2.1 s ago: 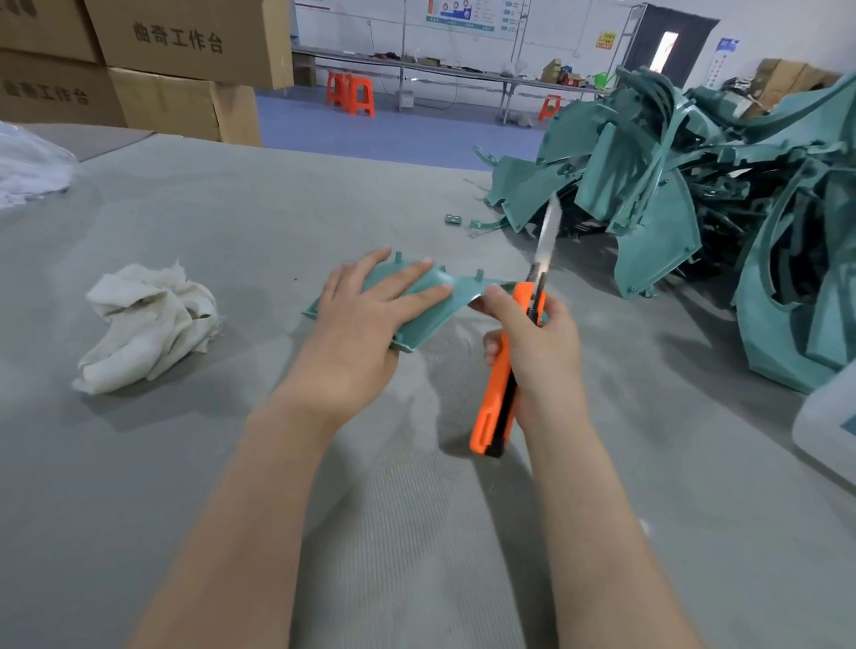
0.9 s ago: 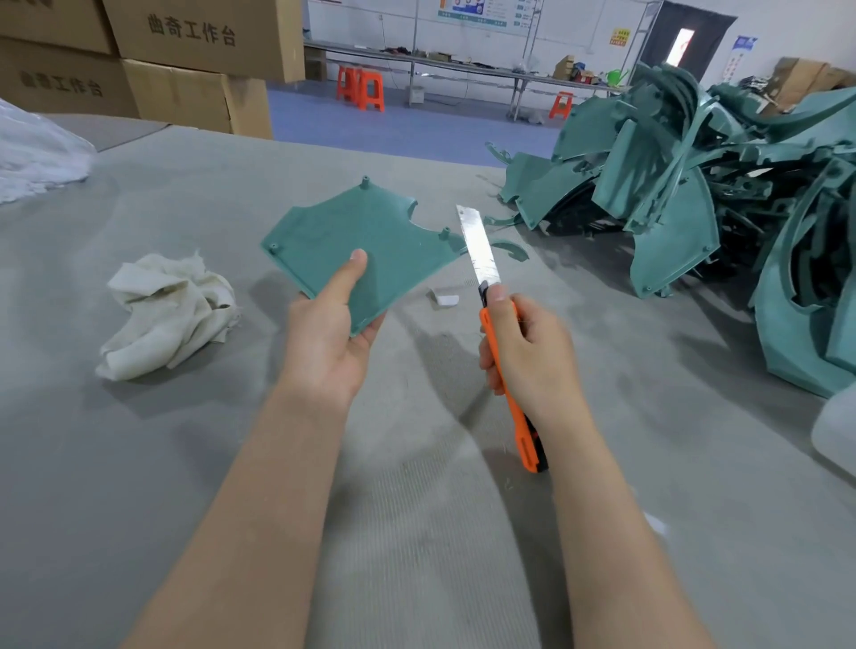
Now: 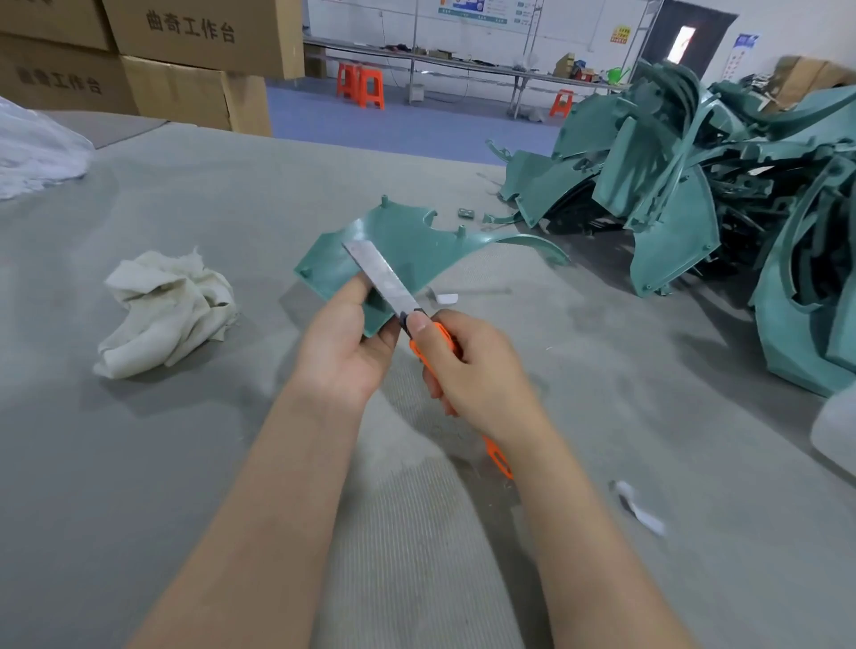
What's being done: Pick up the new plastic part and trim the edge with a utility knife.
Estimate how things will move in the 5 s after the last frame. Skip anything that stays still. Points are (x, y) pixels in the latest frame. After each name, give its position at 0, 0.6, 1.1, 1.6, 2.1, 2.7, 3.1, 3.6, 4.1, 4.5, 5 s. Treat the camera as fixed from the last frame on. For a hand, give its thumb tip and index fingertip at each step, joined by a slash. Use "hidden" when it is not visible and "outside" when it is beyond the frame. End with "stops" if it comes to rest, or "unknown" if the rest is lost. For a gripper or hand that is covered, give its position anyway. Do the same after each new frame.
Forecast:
green plastic part with long curved arm: (404, 249) (455, 235) (454, 263) (400, 277) (409, 279) (405, 281) (410, 267) (401, 271) (389, 261) (395, 265) (431, 248)
orange utility knife: (431, 355) (511, 289) (560, 319) (526, 326) (522, 321) (494, 333) (431, 348) (494, 329) (407, 353) (558, 304) (543, 310)
left hand: (388, 266)/(390, 265) (410, 294)/(434, 242) (428, 266)/(341, 219) (408, 282)/(411, 274) (414, 281)/(429, 273) (408, 282)/(420, 270) (392, 276)/(405, 260) (402, 272)/(419, 257) (385, 268)/(400, 247) (400, 279)/(404, 262) (322, 205)/(425, 230)
right hand: (410, 314)/(422, 364) (449, 266)/(495, 241) (529, 284)/(549, 300) (540, 264)/(506, 309) (530, 265)/(507, 325) (490, 275)/(485, 332) (416, 306)/(431, 363) (494, 273)/(490, 330) (389, 323)/(413, 374) (558, 247)/(532, 286) (503, 285)/(513, 291)

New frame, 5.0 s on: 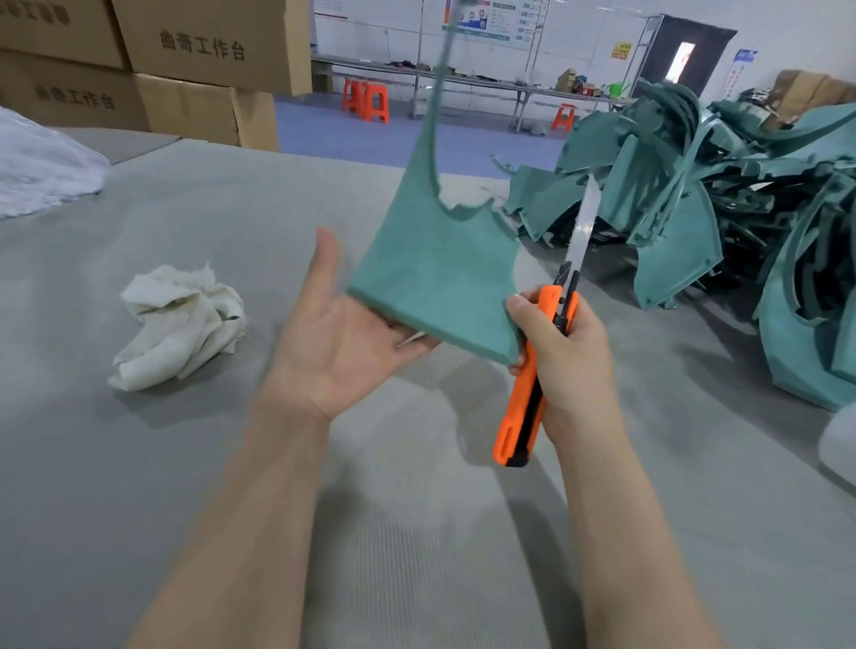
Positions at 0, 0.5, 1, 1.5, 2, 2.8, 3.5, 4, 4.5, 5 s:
green plastic part with long curved arm: (439, 265) (391, 263) (385, 244) (384, 249) (406, 256) (424, 271) (434, 255) (420, 249) (404, 255) (399, 257)
orange utility knife: (548, 325) (502, 349) (461, 352) (441, 364) (517, 331) (497, 343) (463, 362) (445, 368) (469, 334) (531, 326)
left hand: (334, 224)/(433, 247) (391, 278)/(392, 271) (385, 272)/(394, 269) (382, 269)/(390, 261) (394, 277)/(397, 271) (411, 288)/(412, 289) (400, 289)/(409, 292) (401, 285)/(402, 277) (395, 273)/(396, 263) (390, 271)/(386, 258)
right hand: (508, 300)/(519, 306) (497, 292)/(494, 348) (444, 321)/(460, 366) (418, 342)/(445, 387) (512, 291)/(517, 345) (484, 303)/(492, 352) (449, 319)/(461, 377) (430, 326)/(437, 382) (413, 317)/(441, 349) (494, 317)/(492, 339)

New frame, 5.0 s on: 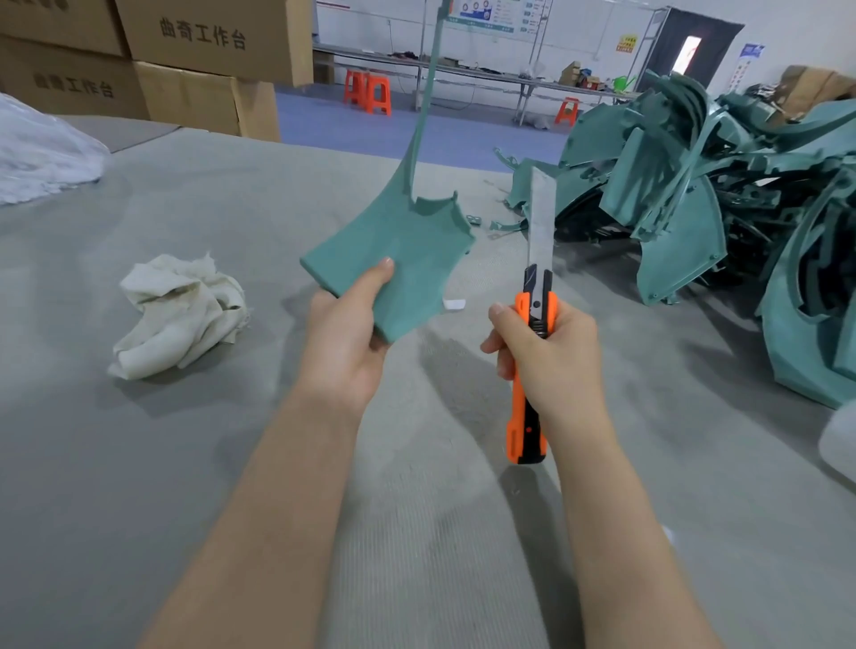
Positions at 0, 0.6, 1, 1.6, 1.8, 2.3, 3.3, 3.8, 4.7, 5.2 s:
green plastic part with long curved arm: (401, 248) (409, 250) (390, 248) (396, 244) (402, 248) (409, 251) (415, 252) (435, 257) (392, 240) (396, 243)
orange utility knife: (534, 318) (496, 335) (514, 330) (472, 333) (469, 334) (466, 344) (493, 320) (528, 322) (458, 344) (482, 326)
left hand: (392, 261)/(388, 249) (400, 266)/(396, 253) (383, 261)/(377, 254) (397, 263)/(397, 263) (403, 264)/(401, 267) (405, 269)/(406, 273) (410, 267)/(413, 264) (425, 270)/(425, 264) (385, 260)/(393, 251) (390, 262)/(397, 252)
right hand: (497, 310)/(495, 332) (455, 321)/(448, 333) (484, 291)/(503, 342) (461, 291)/(469, 349) (458, 294)/(466, 352) (450, 302)/(461, 359) (446, 308)/(443, 325) (486, 313)/(487, 329) (441, 304)/(460, 355) (437, 303)/(443, 342)

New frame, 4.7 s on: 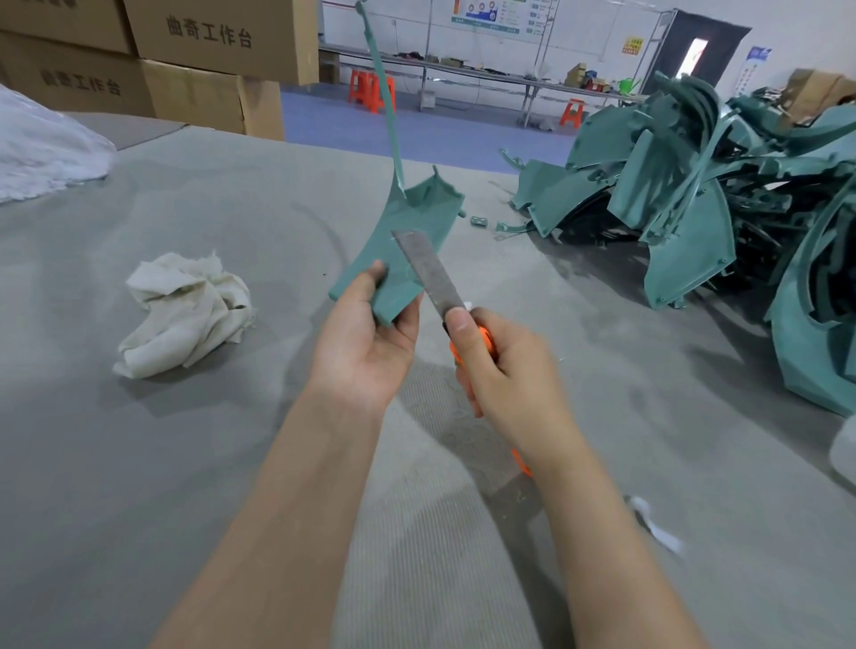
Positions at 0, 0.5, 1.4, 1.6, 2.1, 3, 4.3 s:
green plastic part with long curved arm: (400, 241) (404, 244) (416, 248) (410, 249) (452, 244) (415, 261) (62, 198)
orange utility knife: (468, 348) (493, 330) (555, 328) (560, 341) (537, 336) (531, 330) (501, 418)
left hand: (393, 261)/(400, 252) (397, 263)/(405, 254) (401, 262)/(402, 259) (394, 261)/(394, 257) (409, 243)/(431, 236) (399, 267)/(400, 258) (50, 208)/(27, 184)
right hand: (450, 306)/(468, 358) (446, 306)/(451, 345) (515, 296)/(523, 328) (525, 311)/(536, 337) (495, 313)/(499, 310) (531, 279)/(532, 336) (171, 314)/(212, 259)

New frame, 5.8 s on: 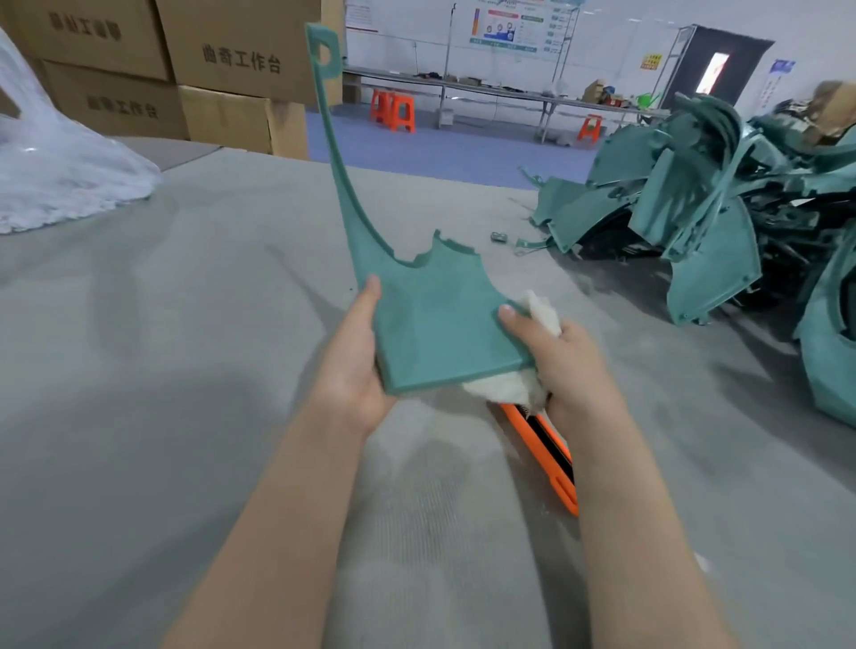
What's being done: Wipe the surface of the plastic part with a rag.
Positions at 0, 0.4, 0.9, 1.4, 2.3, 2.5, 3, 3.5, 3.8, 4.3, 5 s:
green plastic part with long curved arm: (435, 310) (508, 270) (486, 279) (412, 306) (366, 260) (353, 259) (358, 265) (367, 277) (404, 277) (452, 309) (420, 296)
orange utility knife: (535, 432) (535, 432) (535, 432) (535, 432) (535, 432) (535, 432) (522, 420) (471, 330) (486, 323) (564, 336) (487, 322)
crumpled white rag: (524, 372) (543, 359) (539, 364) (564, 326) (468, 403) (444, 450) (439, 431) stops
left hand: (384, 278)/(429, 282) (361, 303)/(353, 301) (382, 299)/(359, 283) (363, 291)/(397, 279) (381, 276)/(383, 268) (363, 269)/(368, 267) (369, 278)/(372, 277) (368, 278)/(379, 281) (398, 285)/(405, 286) (428, 314)/(428, 323) (409, 308)/(418, 303)
right hand: (497, 313)/(494, 324) (551, 305)/(552, 299) (534, 305)/(551, 294) (577, 292)/(584, 303) (446, 351)/(443, 367) (371, 382)/(382, 371) (483, 370)/(511, 358) (440, 313)/(451, 312) (433, 293)/(455, 299) (542, 269)/(518, 295) (487, 283)/(494, 345)

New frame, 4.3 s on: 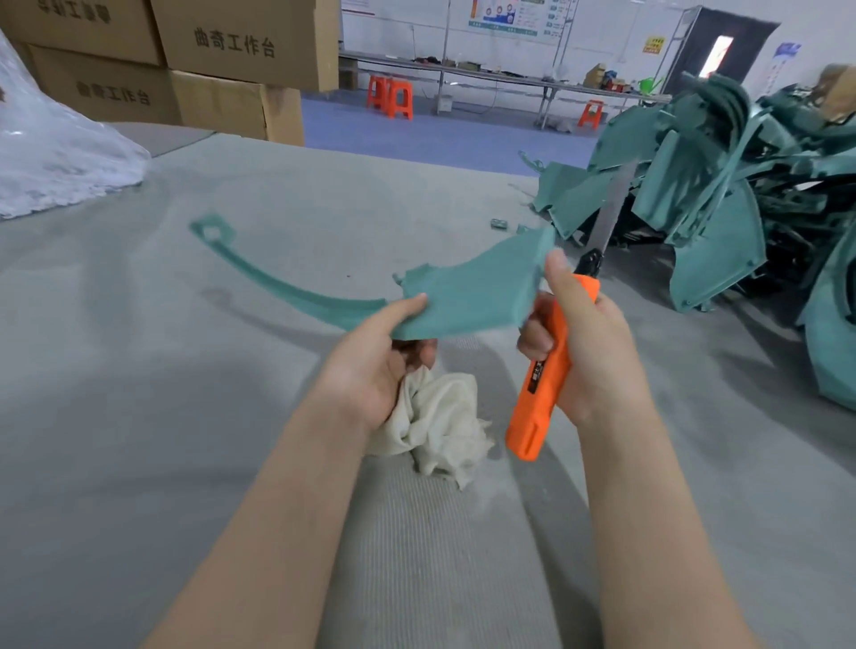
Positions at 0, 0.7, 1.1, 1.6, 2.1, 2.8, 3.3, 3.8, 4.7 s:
green plastic part with long curved arm: (452, 294) (420, 282) (413, 291) (427, 273) (417, 275) (426, 271) (408, 274) (382, 261) (384, 260)
orange utility knife: (568, 321) (489, 306) (462, 323) (500, 299) (482, 302) (502, 302) (476, 303) (558, 335) (529, 379)
left hand: (428, 300)/(428, 309) (409, 294)/(417, 289) (403, 296)/(409, 300) (409, 287)/(414, 285) (404, 285)/(411, 279) (409, 284)/(413, 281) (395, 283)/(404, 279) (368, 279)/(371, 285) (370, 277)/(366, 278)
right hand: (546, 252)/(520, 279) (489, 265)/(496, 331) (433, 287)/(454, 345) (505, 260)/(491, 318) (478, 267)/(479, 329) (505, 259)/(495, 322) (468, 273)/(471, 333) (534, 284)/(528, 322) (522, 293)/(497, 314)

